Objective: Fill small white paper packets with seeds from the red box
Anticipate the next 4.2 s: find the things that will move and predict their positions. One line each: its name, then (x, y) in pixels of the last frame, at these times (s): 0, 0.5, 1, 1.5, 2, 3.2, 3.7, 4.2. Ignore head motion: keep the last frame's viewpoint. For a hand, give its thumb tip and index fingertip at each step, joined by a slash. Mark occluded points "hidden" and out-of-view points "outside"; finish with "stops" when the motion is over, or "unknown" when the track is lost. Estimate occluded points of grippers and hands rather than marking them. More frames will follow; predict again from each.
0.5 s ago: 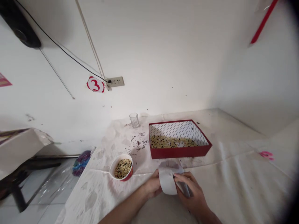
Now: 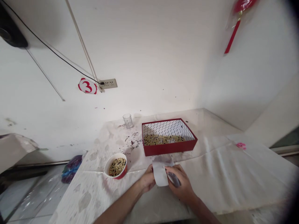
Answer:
white paper packet: (162, 173) (164, 173) (165, 172) (165, 185) (161, 185) (167, 172) stops
left hand: (166, 175)/(163, 166) (167, 175)/(166, 169) (171, 179)/(169, 170) (171, 190)/(167, 179) (162, 188)/(159, 177) (157, 181)/(161, 176) (140, 196)/(138, 209) (124, 213)/outside
right hand: (170, 177)/(165, 168) (171, 177)/(167, 168) (170, 177)/(168, 167) (175, 191)/(168, 179) (166, 184)/(160, 180) (196, 172)/(195, 180) (219, 188)/(236, 209) (228, 203)/(240, 222)

